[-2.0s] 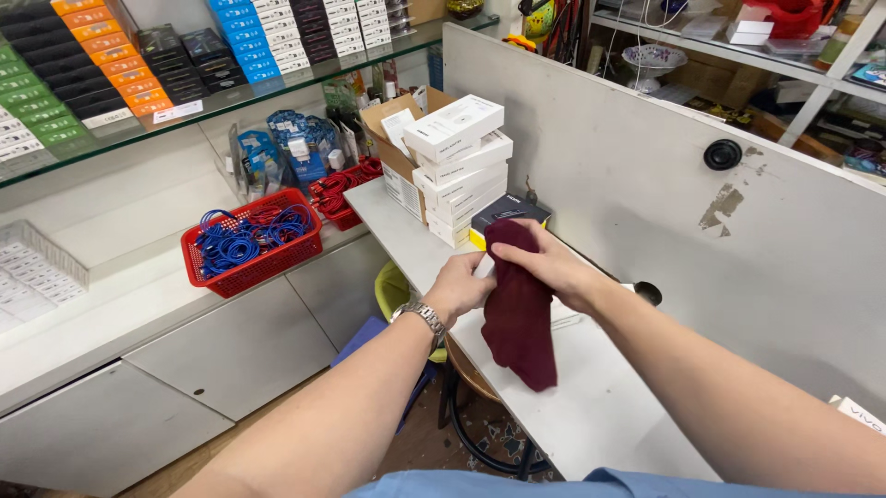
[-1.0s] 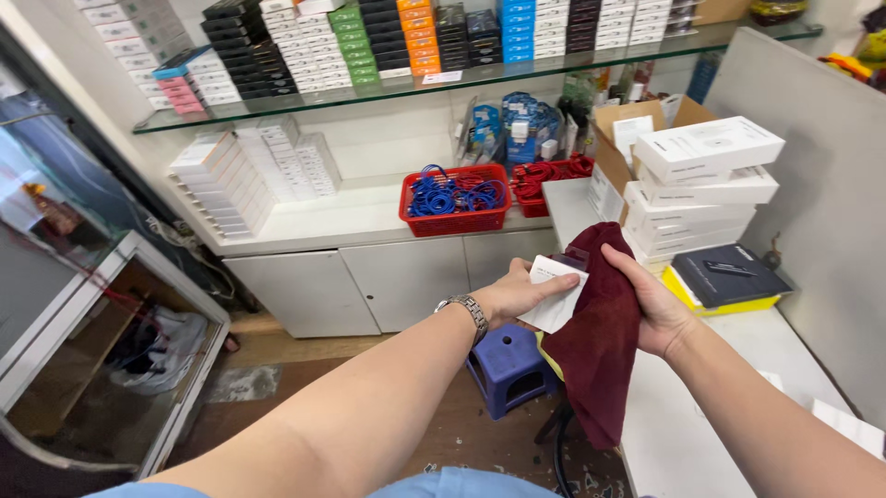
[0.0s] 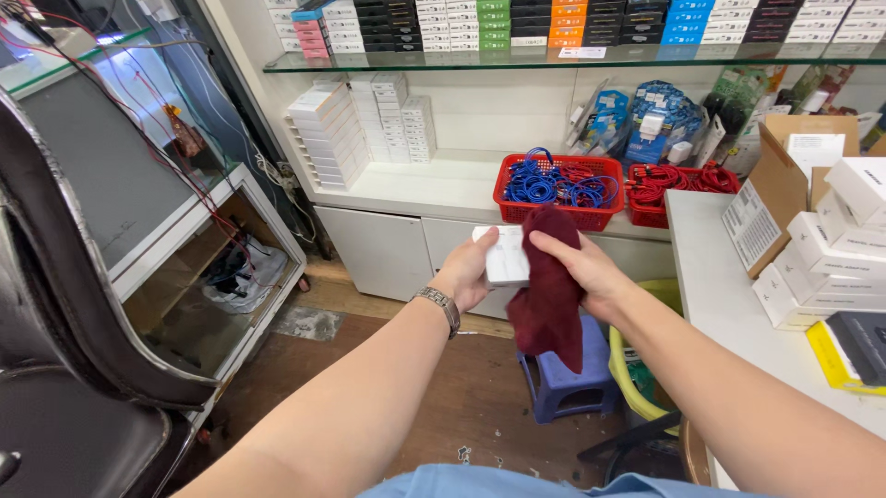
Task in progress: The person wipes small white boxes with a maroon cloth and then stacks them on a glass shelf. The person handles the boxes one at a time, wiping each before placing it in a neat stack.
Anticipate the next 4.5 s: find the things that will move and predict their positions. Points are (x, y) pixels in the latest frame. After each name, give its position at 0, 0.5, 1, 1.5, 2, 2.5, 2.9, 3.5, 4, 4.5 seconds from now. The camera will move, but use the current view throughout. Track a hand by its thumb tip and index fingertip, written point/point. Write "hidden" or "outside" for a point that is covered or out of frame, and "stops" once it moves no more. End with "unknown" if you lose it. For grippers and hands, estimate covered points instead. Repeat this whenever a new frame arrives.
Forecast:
maroon cloth: (548, 290) (580, 293) (620, 341) outside outside outside outside outside outside outside
small white box: (504, 255) (529, 262) (598, 274) (754, 369) outside outside outside outside stops
left hand: (494, 227)/(509, 228) (500, 248)/(516, 249) (603, 247)/(608, 257) (745, 331)/(749, 341) outside/(871, 450) outside outside/(870, 493) outside outside outside
right hand: (546, 229)/(540, 228) (575, 238)/(587, 229) (617, 276)/(636, 265) (833, 453)/(829, 481) outside outside outside outside outside outside

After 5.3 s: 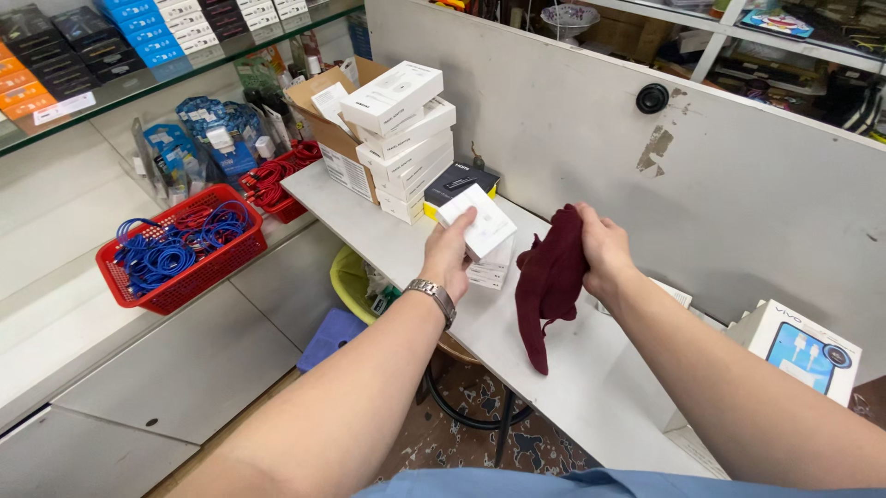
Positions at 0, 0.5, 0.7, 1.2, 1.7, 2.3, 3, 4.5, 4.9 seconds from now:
maroon cloth: (550, 281) (541, 280) (525, 289) (513, 299) (566, 342) (566, 342) (566, 342) hidden hidden
small white box: (476, 221) (486, 238) (486, 233) (472, 237) (465, 239) (489, 239) hidden hidden hidden
stack of small white boxes: (489, 273) (489, 273) (489, 273) (489, 273) (489, 273) (489, 273) (475, 231) (123, 360) outside
left hand: (472, 210)/(470, 207) (483, 229)/(486, 222) (480, 224)/(484, 215) (467, 227)/(463, 220) (459, 235)/(439, 228) (473, 234)/(470, 242) (470, 254)/(452, 209) (78, 370)/(116, 370) outside
right hand: (583, 199)/(575, 214) (551, 191)/(561, 204) (525, 207)/(540, 217) (510, 221)/(526, 228) (517, 248)/(517, 260) (504, 240)/(525, 240) (480, 261)/(497, 213) (123, 330)/(165, 347) outside

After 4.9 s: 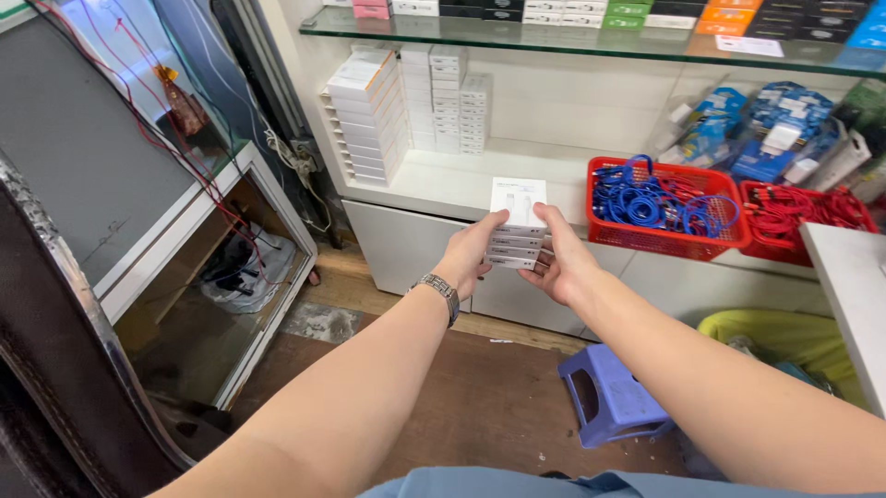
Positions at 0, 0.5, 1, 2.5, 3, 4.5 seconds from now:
stack of small white boxes: (516, 223) (450, 154) (424, 140) (403, 126) stops
small white cable box: (476, 84) (476, 84) (476, 84) (470, 79) (479, 84) (405, 119)
left hand: (503, 212)/(498, 224) (439, 146)/(429, 167) (411, 130)/(416, 145) (468, 89)/(475, 90) (468, 90)/(471, 103) (398, 135)/(404, 136)
right hand: (539, 207)/(527, 237) (461, 144)/(462, 168) (429, 133)/(438, 159) (483, 84)/(488, 96) (493, 92)/(488, 104) (417, 134)/(421, 141)

